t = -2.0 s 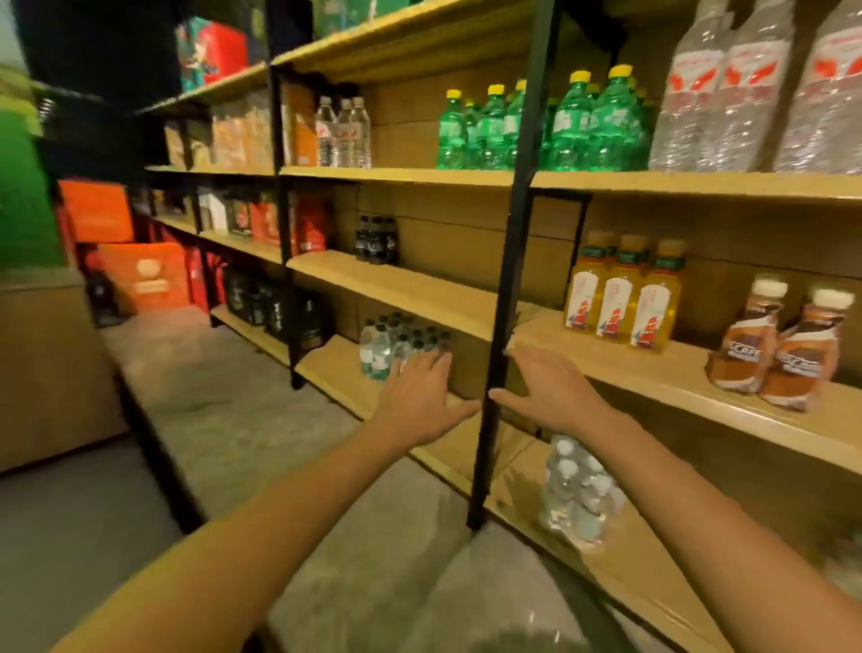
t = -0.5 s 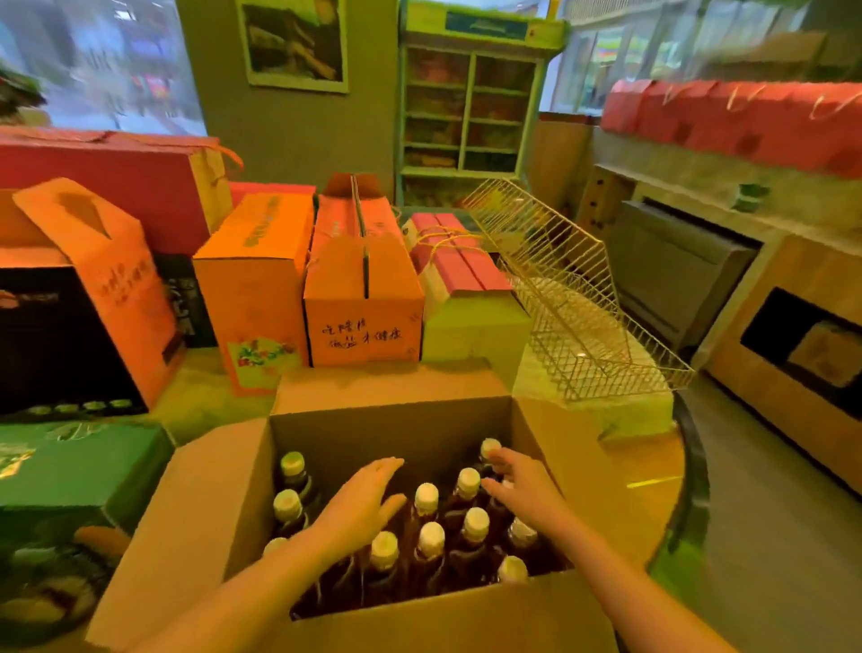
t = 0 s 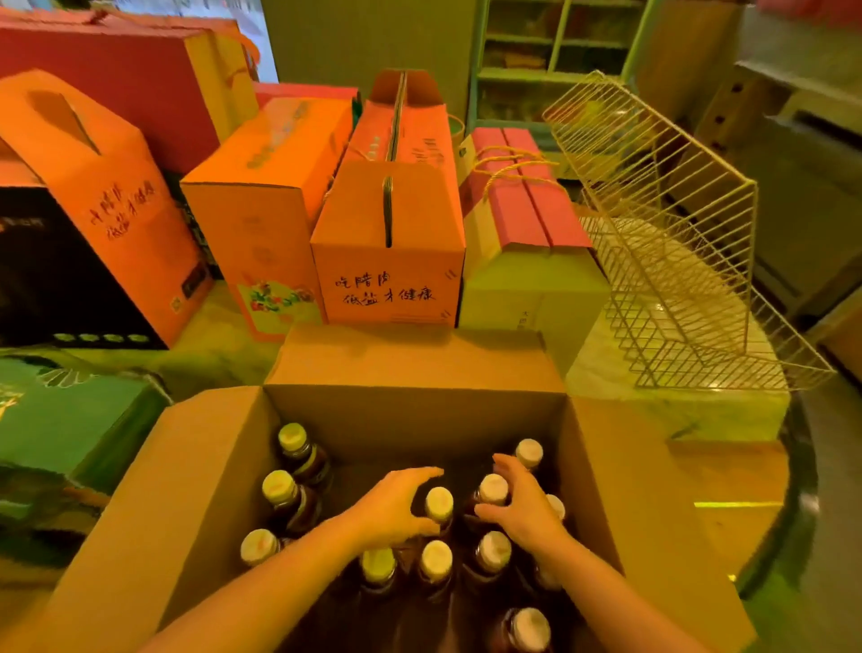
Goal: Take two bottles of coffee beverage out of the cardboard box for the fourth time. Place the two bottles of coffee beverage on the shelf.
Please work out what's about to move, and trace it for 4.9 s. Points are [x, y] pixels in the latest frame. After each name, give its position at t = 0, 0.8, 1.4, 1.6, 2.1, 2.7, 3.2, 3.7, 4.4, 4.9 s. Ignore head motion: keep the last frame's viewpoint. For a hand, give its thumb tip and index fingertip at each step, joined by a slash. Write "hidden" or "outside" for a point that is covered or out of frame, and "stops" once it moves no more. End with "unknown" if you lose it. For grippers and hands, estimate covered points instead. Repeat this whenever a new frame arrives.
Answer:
brown Nescafe coffee bottle: [438, 516] [429, 509] [519, 512] outside hidden hidden hidden hidden hidden hidden
brown Nescafe coffee bottle: [488, 505] [470, 506] [636, 531] outside hidden hidden hidden hidden hidden hidden
left hand: [441, 524]/[448, 465] [444, 524]/[453, 493] [581, 540]/[607, 504] outside unknown
right hand: [472, 513]/[484, 463] [453, 503]/[457, 477] [653, 539]/[676, 516] unknown

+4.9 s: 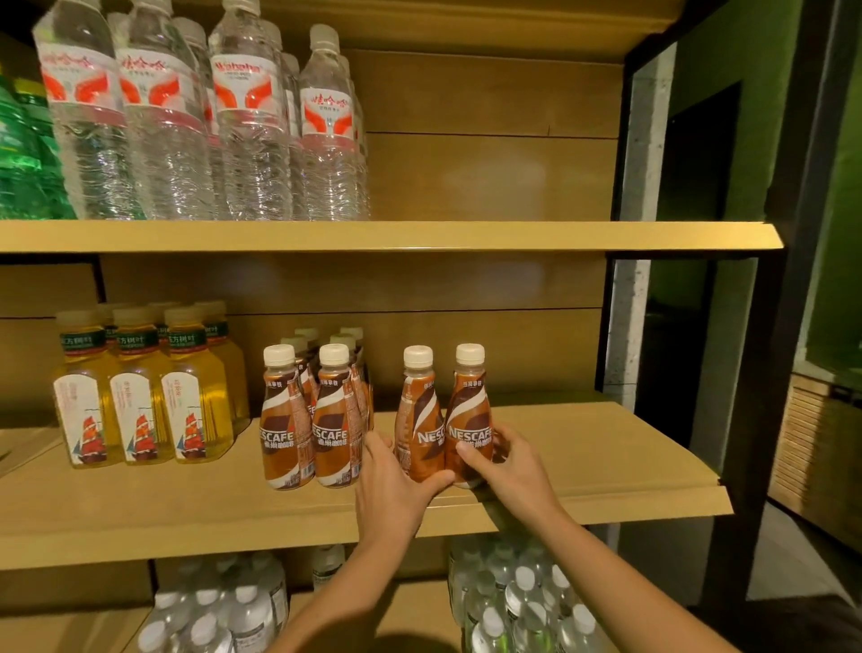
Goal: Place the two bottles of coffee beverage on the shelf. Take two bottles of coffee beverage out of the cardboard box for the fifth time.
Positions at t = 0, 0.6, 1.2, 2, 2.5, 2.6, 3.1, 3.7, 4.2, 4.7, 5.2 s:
brown Nescafe coffee bottle: [420, 417] [420, 421] [426, 404] [417, 382] stops
brown Nescafe coffee bottle: [469, 416] [472, 418] [471, 403] [458, 384] stops
left hand: [458, 471]/[399, 438] [429, 472]/[415, 431] [435, 447]/[413, 442] [453, 426]/[429, 393] [437, 591]/[413, 473] [338, 640]/[321, 506] unknown
right hand: [454, 447]/[471, 422] [453, 466]/[478, 433] [459, 449]/[490, 462] [467, 421]/[493, 399] [434, 541]/[470, 476] [342, 575]/[388, 497] unknown

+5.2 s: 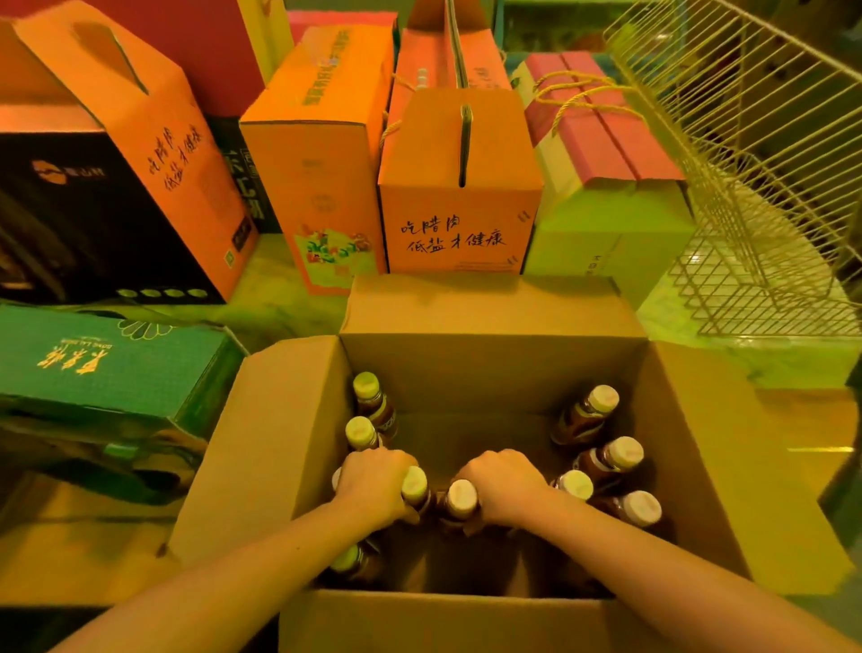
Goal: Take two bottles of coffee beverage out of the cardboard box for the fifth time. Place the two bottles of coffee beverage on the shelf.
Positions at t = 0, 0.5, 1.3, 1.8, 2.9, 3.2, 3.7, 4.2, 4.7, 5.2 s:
brown Nescafe coffee bottle: [458, 510] [470, 480] hidden hidden hidden hidden hidden hidden hidden hidden
left hand: [422, 511]/[415, 470] [434, 487]/[421, 466] unknown
right hand: [462, 527]/[463, 493] [462, 482]/[453, 455] unknown

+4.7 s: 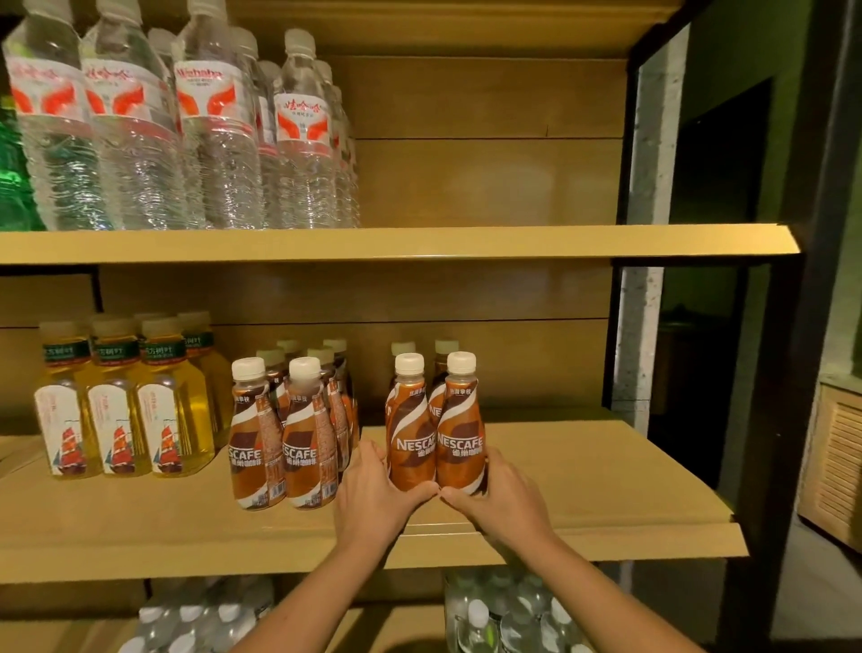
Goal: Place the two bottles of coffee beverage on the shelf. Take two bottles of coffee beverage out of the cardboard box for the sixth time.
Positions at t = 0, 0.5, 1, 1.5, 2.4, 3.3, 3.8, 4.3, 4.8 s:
brown Nescafe coffee bottle: [461, 427] [454, 426] [451, 413] [446, 408] stops
left hand: [441, 479]/[389, 457] [419, 469]/[390, 462] [421, 454]/[389, 452] [440, 461]/[402, 437] unknown
right hand: [434, 486]/[466, 453] [434, 479]/[464, 463] [435, 464]/[467, 447] [432, 461]/[473, 428] unknown

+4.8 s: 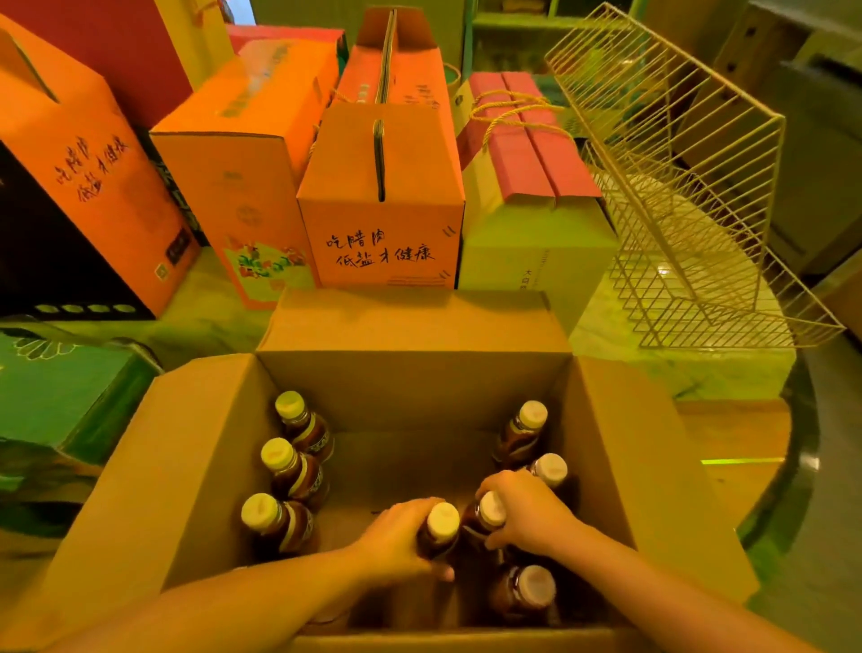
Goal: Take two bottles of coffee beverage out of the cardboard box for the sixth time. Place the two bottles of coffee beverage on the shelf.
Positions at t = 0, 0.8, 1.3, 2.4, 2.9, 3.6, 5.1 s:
brown Nescafe coffee bottle: [438, 535] [388, 465] [467, 374] hidden hidden hidden hidden
brown Nescafe coffee bottle: [485, 521] [450, 476] [596, 404] hidden hidden hidden hidden
left hand: [456, 571]/[456, 510] [411, 484]/[414, 435] [523, 356]/[542, 262] unknown
right hand: [484, 542]/[476, 494] [441, 470]/[436, 434] [596, 352]/[612, 286] unknown

